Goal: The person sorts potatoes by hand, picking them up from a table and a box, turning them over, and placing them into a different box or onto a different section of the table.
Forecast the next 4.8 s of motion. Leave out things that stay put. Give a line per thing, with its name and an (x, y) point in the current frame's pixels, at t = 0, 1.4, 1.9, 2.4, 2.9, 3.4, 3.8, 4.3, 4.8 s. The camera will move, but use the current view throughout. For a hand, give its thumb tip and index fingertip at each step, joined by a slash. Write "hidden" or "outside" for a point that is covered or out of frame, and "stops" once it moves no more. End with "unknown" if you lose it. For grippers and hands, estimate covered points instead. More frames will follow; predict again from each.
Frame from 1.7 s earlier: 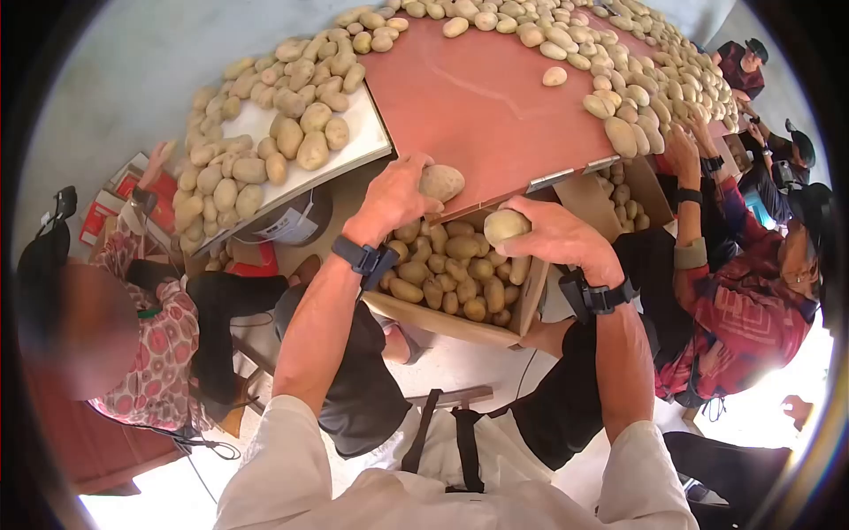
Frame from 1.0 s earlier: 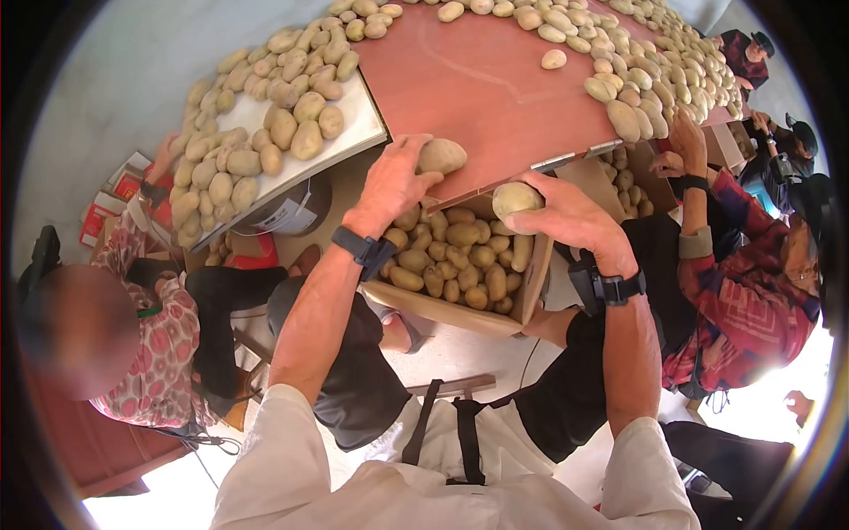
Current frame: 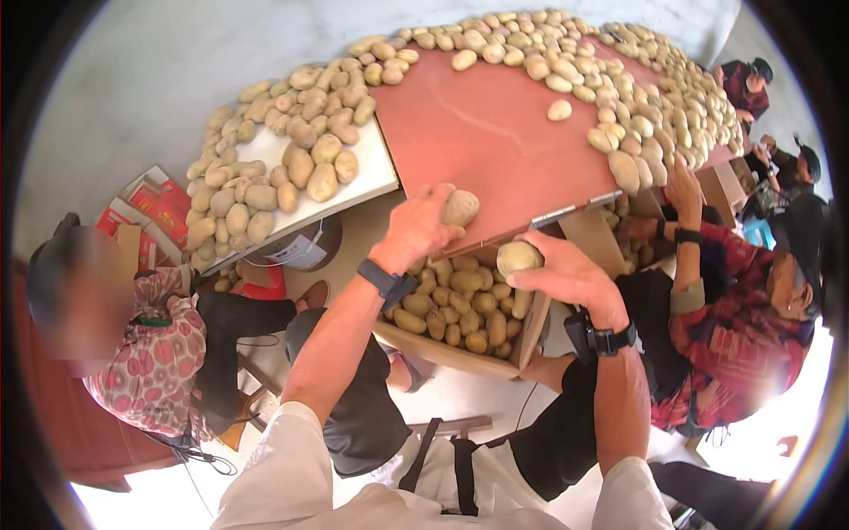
pinkish-brown potato with a dark blemish: (459, 208) (433, 172) (429, 170) (427, 170) (425, 171) (424, 172) (418, 135) (435, 77) (435, 77)
round pale potato: (519, 258) (495, 227) (508, 197) (507, 181) (508, 163) (440, 103) (407, 79) (391, 86) (391, 86)
left hand: (458, 232)/(446, 189) (426, 192)/(417, 155) (424, 192)/(405, 157) unknown
right hand: (515, 280)/(517, 249) (486, 212)/(487, 219) (505, 174)/(504, 188) (505, 158)/(504, 176) (510, 152)/(510, 161) (506, 154)/(505, 154) (496, 162)/(498, 161) (513, 164)/(512, 158) (557, 186)/(549, 179)

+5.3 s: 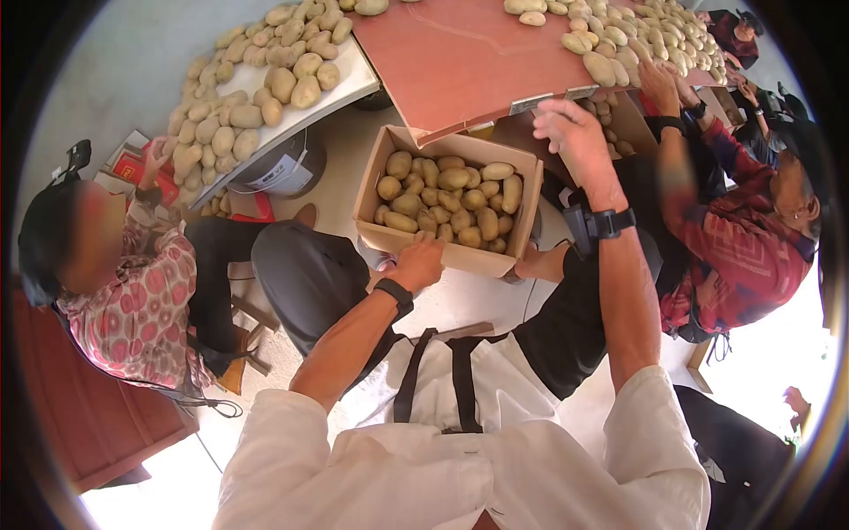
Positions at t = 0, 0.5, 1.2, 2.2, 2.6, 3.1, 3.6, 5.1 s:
open cardboard box of potatoes: (447, 203) (447, 200) (444, 198) (425, 193) (423, 191) (424, 193) stops
right hand: (550, 119)/(539, 110) (542, 147)/(534, 136) (566, 254)/(549, 231) (465, 293)/(451, 280) (448, 255)/(432, 249) (470, 238)/(453, 230) (470, 234)/(454, 224) (492, 244)/(470, 236)

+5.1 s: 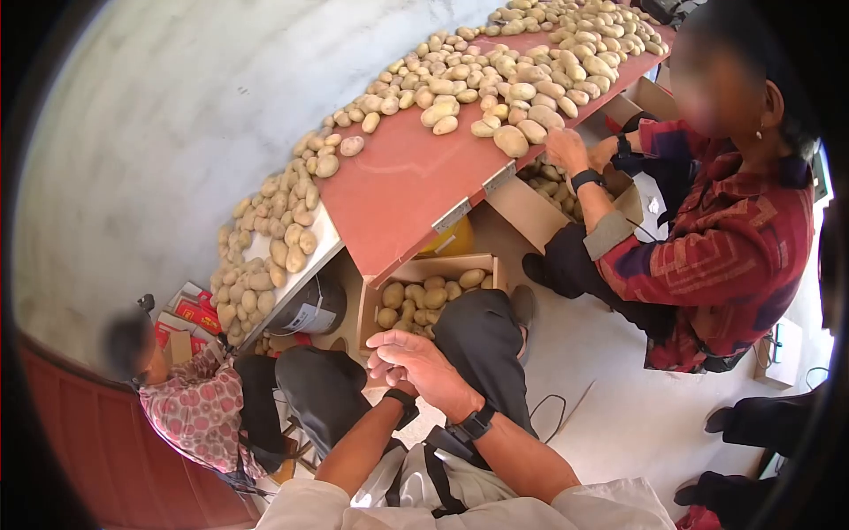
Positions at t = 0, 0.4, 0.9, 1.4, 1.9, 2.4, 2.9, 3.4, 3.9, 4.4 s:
left hand: (426, 374)/(428, 359) (432, 371)/(436, 356) (436, 368)/(443, 354) (428, 379)/(436, 366) (440, 368)/(443, 357) (417, 370)/(419, 362) (409, 361)/(411, 365) (411, 364)/(414, 366) (409, 347)/(406, 340) (405, 346)/(395, 330)
right hand: (383, 349)/(370, 346) (389, 359)/(380, 353) (384, 365)/(378, 358) (389, 359)/(381, 354) (377, 356)/(372, 352) (379, 357)/(374, 353) (405, 323)/(403, 315) (450, 333)/(450, 328) (401, 321)/(402, 319) (417, 317)/(428, 301)

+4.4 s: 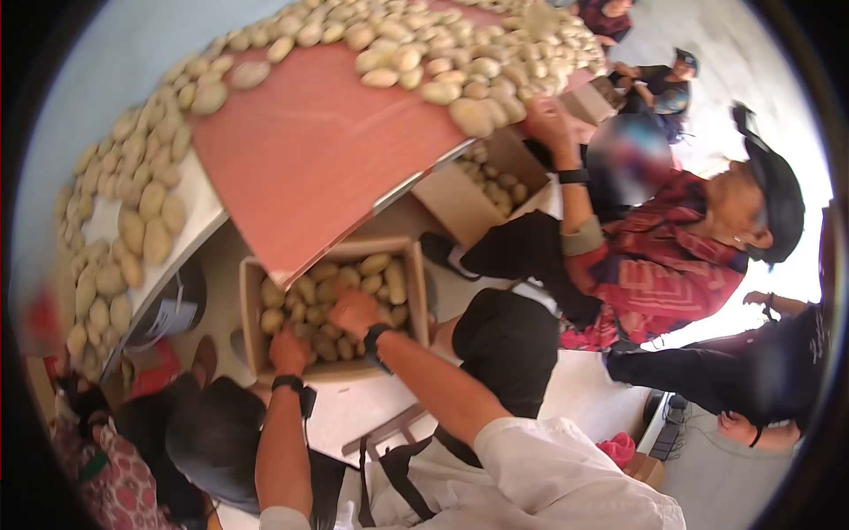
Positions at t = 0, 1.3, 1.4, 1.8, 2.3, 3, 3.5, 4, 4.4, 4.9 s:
plump yellow potato: hidden (333, 293) (330, 294) (337, 310) (337, 291) (342, 164) (334, 160) stops
greyish-green potato: hidden hidden hidden hidden (337, 350) (331, 368) (263, 294) (236, 181) (264, 158) (227, 144)
left hand: (307, 342)/(290, 322) (323, 314)/(311, 315) (330, 329)/(310, 317) (333, 345)/(317, 336) (348, 346)/(332, 342) (327, 359)/(338, 351) (248, 280)/(266, 267) (224, 182)/(219, 175) (257, 178)/(256, 176) (264, 172)/(258, 160)
right hand: (331, 310)/(337, 286) (331, 303)/(346, 280) (331, 308)/(344, 285) (333, 328)/(355, 293) (342, 304)/(330, 289) (343, 156)/(347, 139) (326, 173)/(336, 140) (322, 176)/(337, 137) stops

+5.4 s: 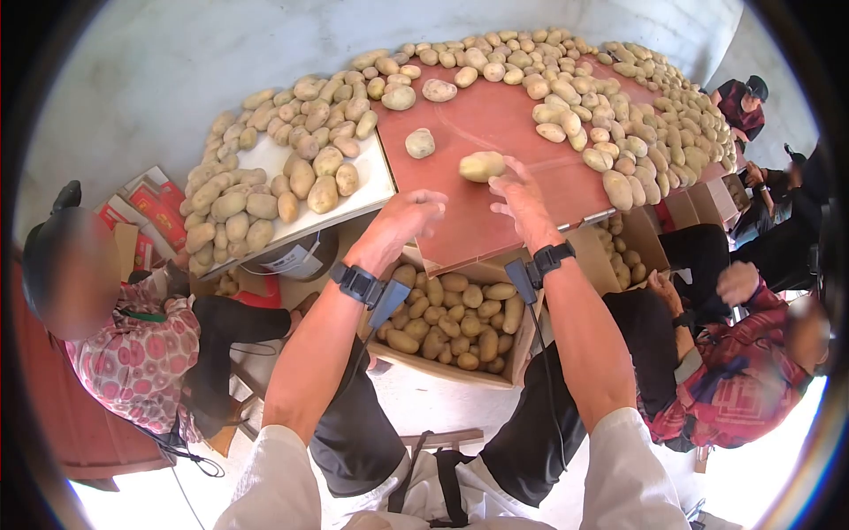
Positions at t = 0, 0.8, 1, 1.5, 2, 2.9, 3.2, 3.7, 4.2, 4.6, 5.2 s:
plump yellow potato: (482, 166) (458, 144) stops
oblong tan potato: (402, 341) (402, 341) (402, 341) (402, 341) (399, 339) (379, 334) (402, 282) (515, 183) (495, 144) (449, 118) (449, 118)
left hand: (441, 208)/(444, 206) (398, 195)/(404, 191) (380, 194)/(392, 189) (372, 196)/(386, 196) (375, 185)/(384, 189) (359, 175)/(374, 171) (361, 177)/(376, 173) (381, 189)/(394, 185) (389, 190)/(400, 187) (394, 182)/(407, 179) (461, 245)/(468, 243)
right hand: (490, 179)/(505, 160) (481, 196)/(476, 193) (471, 251)/(469, 257) (493, 328)/(490, 322) (410, 342)/(411, 334) (384, 328)/(374, 330) (411, 267)/(386, 271) (526, 165)/(518, 167) (528, 166)/(528, 169) (536, 186)/(522, 188) (533, 137)/(514, 135)

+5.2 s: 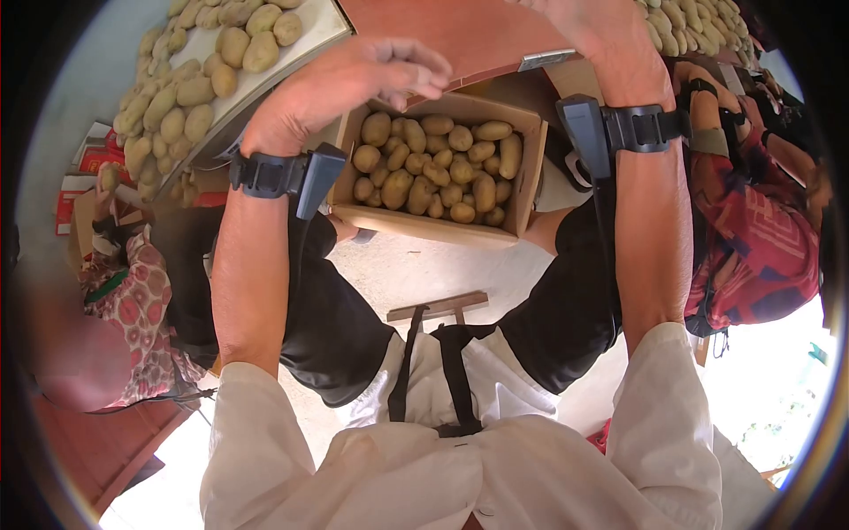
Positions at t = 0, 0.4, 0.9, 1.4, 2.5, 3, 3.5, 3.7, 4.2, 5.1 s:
oval yellowish potato: (494, 130) (494, 130) (494, 130) (495, 128) (328, 16) outside outside outside hidden hidden
left hand: (430, 77)/(443, 76) (462, 161)/(461, 161) (481, 143)/(473, 128) (500, 139)/(480, 119) (328, 16)/(339, 24) (363, 7)/outside outside outside (347, 35)/(345, 8) (484, 144)/(471, 139)

